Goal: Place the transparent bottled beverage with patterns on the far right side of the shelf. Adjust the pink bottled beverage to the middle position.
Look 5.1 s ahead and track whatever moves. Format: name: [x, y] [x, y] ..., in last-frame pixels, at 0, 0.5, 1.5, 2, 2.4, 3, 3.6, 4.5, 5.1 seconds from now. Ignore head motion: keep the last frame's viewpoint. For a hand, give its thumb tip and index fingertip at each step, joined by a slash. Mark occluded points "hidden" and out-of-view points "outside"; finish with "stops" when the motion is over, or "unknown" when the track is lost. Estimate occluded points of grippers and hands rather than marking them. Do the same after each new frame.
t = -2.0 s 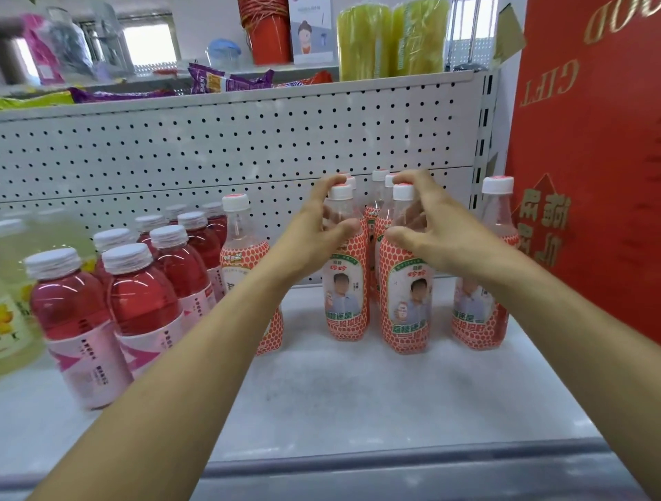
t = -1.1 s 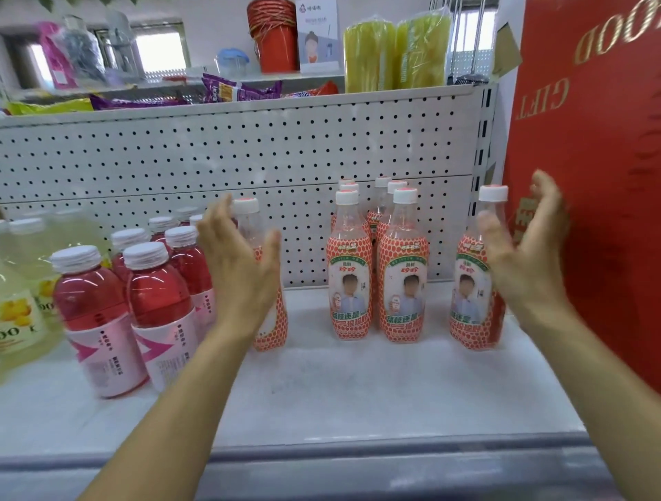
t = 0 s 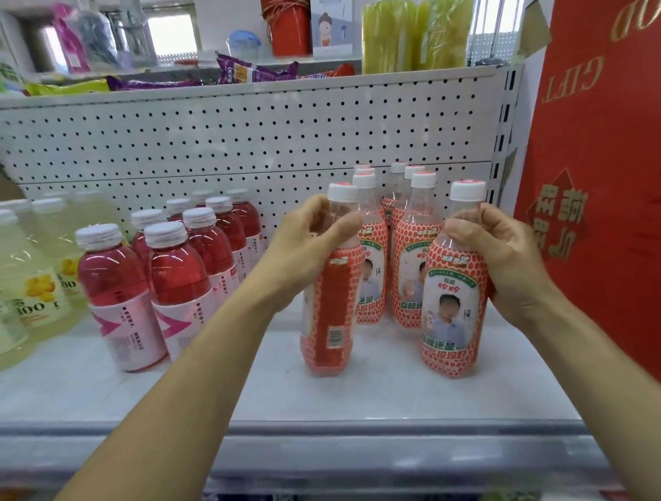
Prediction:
clear bottle with red patterned label: [334, 284] [357, 279] [371, 272] [369, 269] [369, 267] [375, 276] stops
clear bottle with red patterned label: [455, 284] [449, 287] [428, 270] [429, 268] [429, 267] [362, 287] [362, 287] [362, 287] hidden
pink drink bottle: [120, 300] [120, 300] [120, 300] [120, 300] [120, 300] [120, 300] [144, 287] [156, 286] [141, 288]
pink drink bottle: [182, 293] [182, 293] [182, 293] [182, 293] [182, 293] [182, 293] [198, 288] [197, 285] [187, 289]
left hand: [363, 217]/[355, 220] [383, 219]/[361, 218] [405, 321]/[368, 258] [390, 320]/[361, 267] [391, 325]/[351, 270] [136, 338]/[85, 261] [160, 324]/[139, 265] [164, 335]/[151, 283] [70, 332]/[60, 276]
right hand: [443, 230]/[448, 229] [431, 243]/[440, 226] [400, 314]/[417, 258] [406, 313]/[434, 266] [405, 317]/[445, 257] [162, 338]/[220, 261] [176, 327]/[205, 267] [170, 333]/[208, 284] [142, 296]/[186, 254]

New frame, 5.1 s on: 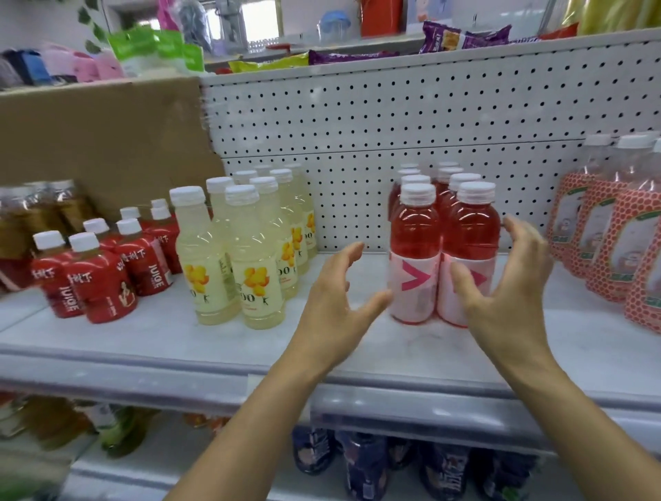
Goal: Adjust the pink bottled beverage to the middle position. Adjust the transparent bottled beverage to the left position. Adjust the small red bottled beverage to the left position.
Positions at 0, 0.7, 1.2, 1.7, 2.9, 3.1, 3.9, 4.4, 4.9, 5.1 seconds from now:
pale yellow C100 drink bottle: [203, 257] [231, 259] [243, 254] [247, 253] [244, 251] [239, 250] [246, 251] stops
pale yellow C100 drink bottle: [253, 258] [288, 263] [297, 255] [295, 253] [285, 252] stops
small red juice bottle: [58, 275] [58, 275] [58, 275] [58, 275] [58, 275] [58, 275] [94, 279] [100, 275] [110, 285] [110, 285]
small red juice bottle: [98, 278] [98, 278] [98, 278] [98, 278] [98, 278] [98, 278] [110, 281] [141, 277] [145, 285] [145, 285]
small red juice bottle: hidden [172, 240] [172, 240] [172, 240] [172, 240] [172, 240] [172, 240] [172, 240] [164, 233] [160, 233]
left hand: [392, 292]/[363, 238] [226, 293]/[214, 243] [243, 293]/[235, 239] [245, 300]/[246, 251] [245, 304]/[239, 250] [241, 299]/[234, 251] [65, 311]/[67, 251] [43, 280]/[77, 237] [137, 216]/[132, 224] [142, 218]/[135, 226]
right hand: [454, 260]/[504, 220] [235, 295]/[246, 240] [247, 290]/[272, 247] [243, 287]/[283, 242] [245, 289]/[278, 239] [247, 288]/[281, 240] [50, 305]/[104, 243] [77, 286]/[128, 245] [145, 217]/[160, 212] [156, 219]/[154, 217]

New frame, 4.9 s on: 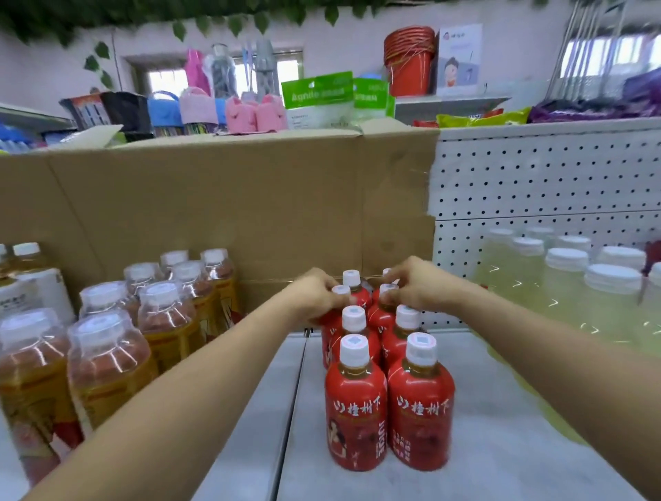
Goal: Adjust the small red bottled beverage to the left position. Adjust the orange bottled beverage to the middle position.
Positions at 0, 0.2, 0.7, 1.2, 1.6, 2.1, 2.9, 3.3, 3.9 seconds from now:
small red juice bottle: [421, 403] [421, 403] [421, 403] [423, 406] [438, 403] [430, 402] [418, 413] [418, 413] hidden
small red juice bottle: [337, 325] [346, 320] stops
orange energy drink bottle: [39, 398] [39, 398] [39, 398] [39, 398] [39, 398] [39, 398] [39, 398] [39, 398] [62, 386]
left hand: [358, 298]/[342, 308] [364, 301]/[347, 311] [366, 294]/[369, 303] [369, 345]/[367, 332] [378, 363]/[365, 335] [384, 359]/[370, 335] [226, 461]/[204, 372] [44, 423]/outside [79, 405]/[77, 332]
right hand: [377, 300]/[379, 291] [388, 301]/[394, 301] [394, 295]/[396, 300] [410, 357]/[404, 343] [418, 369]/[441, 352] [412, 363]/[429, 350] [325, 387]/[331, 327] [53, 452]/[143, 330] [100, 404]/[135, 335]

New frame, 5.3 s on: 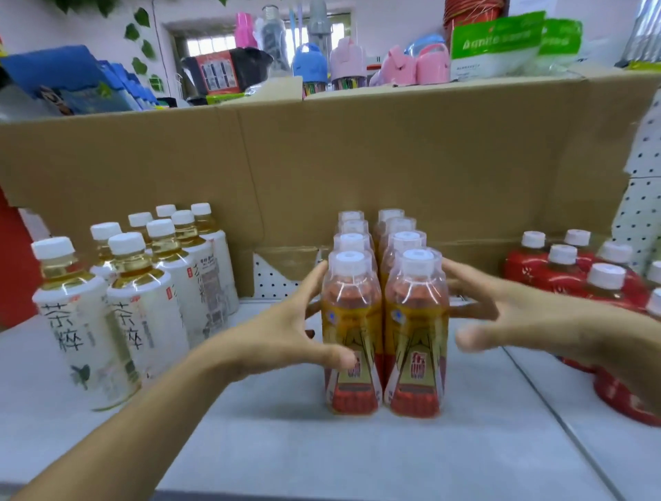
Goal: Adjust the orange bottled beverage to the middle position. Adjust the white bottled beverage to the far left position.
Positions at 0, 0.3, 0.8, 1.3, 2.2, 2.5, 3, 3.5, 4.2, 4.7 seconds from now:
orange energy drink bottle: [352, 333] [353, 329] [353, 330] [334, 330] stops
orange energy drink bottle: [416, 333] [414, 330] [414, 330] [340, 353] hidden hidden hidden hidden hidden hidden
white-label tea bottle: [83, 324] [83, 324] [83, 324] [83, 324] [103, 319] [94, 319] [73, 323] [73, 323] [73, 323] [81, 319]
left hand: [363, 360]/[341, 258] [356, 376]/[344, 273] [357, 367]/[345, 307] [126, 355]/[62, 281] [108, 367]/[118, 293] [102, 369]/[114, 297] [62, 200]/[102, 201] [144, 216]/[155, 218] [72, 363]/[103, 270] [91, 355]/[98, 291]
right hand: [460, 349]/[420, 259] [423, 367]/[413, 266] [405, 368]/[412, 288] [186, 359]/[238, 263] [134, 373]/[164, 294] [123, 374]/[158, 292] [142, 207]/[147, 222] [169, 216]/[175, 213] [80, 331]/[129, 241] [90, 350]/[133, 287]

